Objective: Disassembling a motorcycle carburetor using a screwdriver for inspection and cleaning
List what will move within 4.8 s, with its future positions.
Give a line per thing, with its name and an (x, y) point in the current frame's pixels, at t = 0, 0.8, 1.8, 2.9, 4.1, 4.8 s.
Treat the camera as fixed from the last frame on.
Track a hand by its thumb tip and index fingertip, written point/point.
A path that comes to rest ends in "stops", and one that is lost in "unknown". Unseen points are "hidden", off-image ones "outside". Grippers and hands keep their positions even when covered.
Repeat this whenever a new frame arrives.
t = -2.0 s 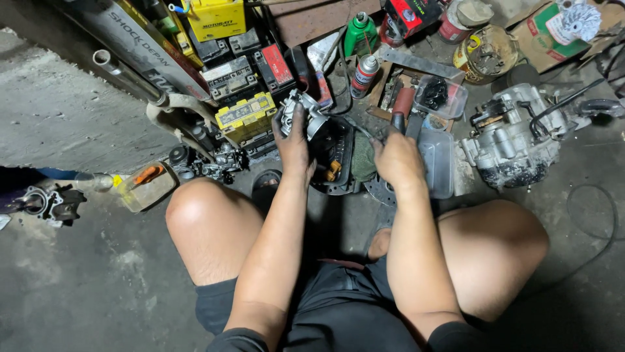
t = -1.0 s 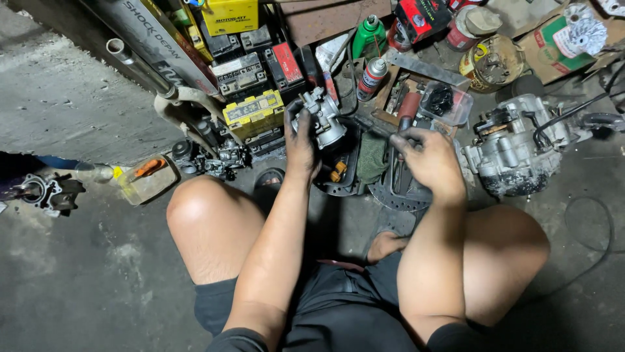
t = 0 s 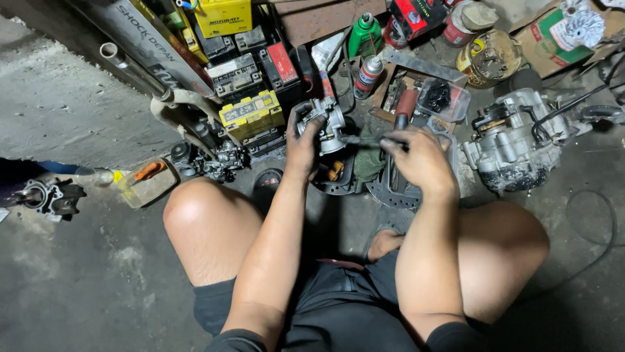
dirty cleaning toothbrush: (371, 143) (368, 145) (372, 137) (369, 144) (361, 144) (369, 116)
left hand: (321, 116)/(310, 105) (327, 118)/(316, 105) (311, 115)/(307, 104) (331, 118)/(319, 107) (321, 113)/(308, 103) (310, 106)/(308, 99)
right hand: (385, 141)/(381, 140) (382, 144)/(379, 141) (385, 135)/(384, 139) (363, 141)/(369, 142) (365, 142)/(374, 139) (346, 156)/(374, 115)

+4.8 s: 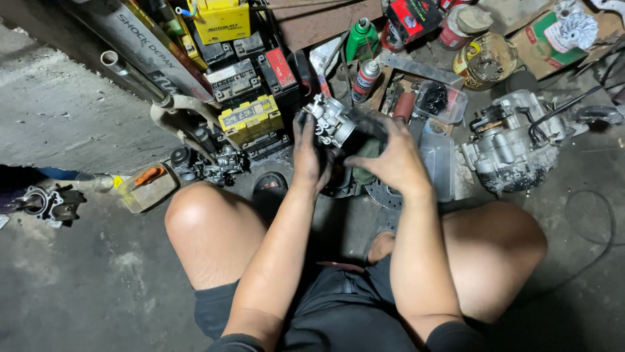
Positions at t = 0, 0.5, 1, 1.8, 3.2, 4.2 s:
silver metal carburetor: (330, 121) (351, 132) (343, 153) (309, 129) (330, 135) (337, 136)
dirty cleaning toothbrush: (369, 121) (383, 131) (378, 135) (361, 141) (373, 129) (375, 130)
left hand: (311, 112)/(308, 105) (315, 110)/(321, 104) (333, 133)/(338, 137) (293, 117)/(302, 116) (319, 116)/(326, 125) (319, 119)/(327, 127)
right hand: (347, 161)/(374, 119) (360, 159)/(374, 113) (359, 161)/(366, 126) (376, 149)/(374, 149) (392, 131)/(388, 130) (376, 134)/(374, 131)

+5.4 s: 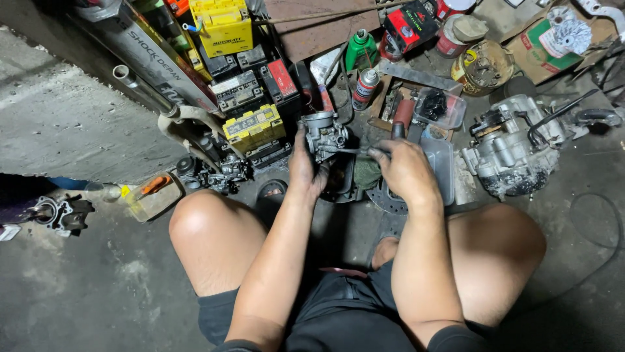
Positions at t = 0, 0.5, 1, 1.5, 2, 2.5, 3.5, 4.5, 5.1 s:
silver metal carburetor: (324, 135) (322, 135) (323, 135) (324, 135) (330, 137) (333, 138) (347, 153) (316, 136) (317, 135)
dirty cleaning toothbrush: (357, 152) (364, 150) (367, 146) (353, 152) (358, 150) (357, 155) (365, 133) (368, 147) (369, 144)
left hand: (306, 123)/(315, 127) (302, 124)/(314, 129) (305, 123)/(317, 129) (307, 122)/(315, 127) (315, 122)/(317, 128) (317, 122)/(316, 128) (320, 121)/(337, 130) (310, 122)/(301, 124) (314, 124)/(296, 124)
right hand: (374, 149)/(374, 147) (385, 149)/(386, 145) (389, 144)/(387, 139) (372, 150)/(370, 149) (376, 145)/(374, 143) (375, 153)/(374, 151) (364, 138)/(366, 132) (387, 161)/(382, 159) (381, 158)/(378, 156)

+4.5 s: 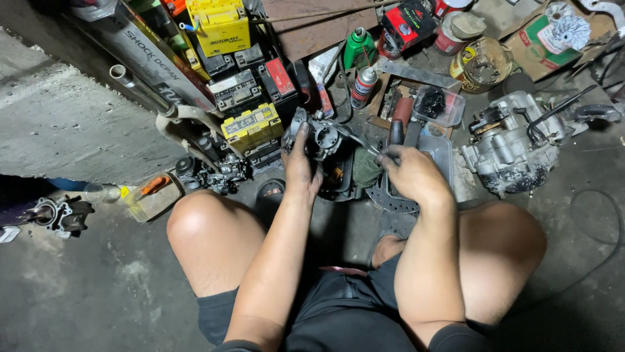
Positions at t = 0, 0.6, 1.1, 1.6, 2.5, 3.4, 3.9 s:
silver metal carburetor: (314, 135) (315, 133) (317, 132) (312, 133) (298, 131) (306, 134) (308, 128)
left hand: (307, 120)/(299, 123) (312, 123)/(294, 123) (313, 121)/(297, 123) (300, 118)/(301, 118) (294, 121)/(281, 123) (287, 113)/(285, 126) (315, 127)/(288, 123)
right hand: (385, 159)/(381, 157) (379, 156)/(376, 154) (377, 158)/(377, 156) (366, 171)/(363, 177) (380, 171)/(379, 167) (366, 151)/(373, 146) (367, 155)/(370, 152)

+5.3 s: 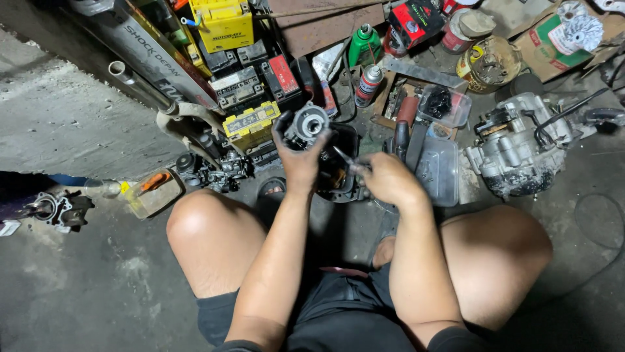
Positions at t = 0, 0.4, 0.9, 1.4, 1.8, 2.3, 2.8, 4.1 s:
silver metal carburetor: (308, 127) (302, 123) (322, 132) (335, 139) (341, 143) (336, 140) (342, 141) (317, 133)
dirty cleaning toothbrush: (350, 161) (352, 159) (366, 143) (374, 143) (378, 144) (374, 150) (370, 149) (366, 138)
left hand: (329, 133)/(288, 115) (321, 129)/(282, 113) (346, 143)/(303, 107) (351, 160)/(325, 109) (355, 165)/(332, 116) (349, 161)/(329, 115) (355, 159)/(333, 115) (323, 140)/(302, 105)
right hand: (358, 168)/(354, 169) (362, 165)/(364, 181) (387, 152)/(382, 150) (392, 152)/(389, 150) (397, 151)/(394, 146) (394, 157)/(391, 154) (390, 161)/(384, 163) (372, 146)/(377, 146)

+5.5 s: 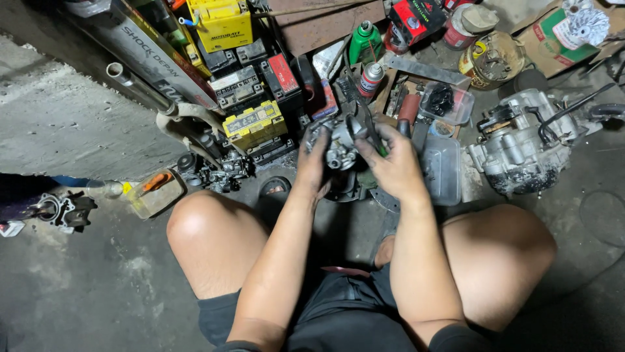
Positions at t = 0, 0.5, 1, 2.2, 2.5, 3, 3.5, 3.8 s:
silver metal carburetor: (337, 141) (318, 140) (324, 145) (331, 150) (331, 154) (324, 142) (307, 136) (316, 146)
dirty cleaning toothbrush: (374, 134) (369, 145) (372, 152) (378, 147) (374, 155) (383, 145) (363, 147) hidden
left hand: (325, 125)/(324, 116) (301, 121)/(307, 111) (309, 125)/(314, 121) (317, 127)/(326, 126) (317, 128)/(339, 133) (306, 121)/(315, 120) (277, 119)/(300, 113) (283, 123)/(312, 120)
right hand: (352, 140)/(357, 137) (389, 146)/(382, 141) (392, 160)/(388, 158) (399, 155)/(393, 151) (389, 154)/(381, 149) (402, 159)/(398, 160) (370, 155)/(373, 150) (370, 155)/(367, 150)

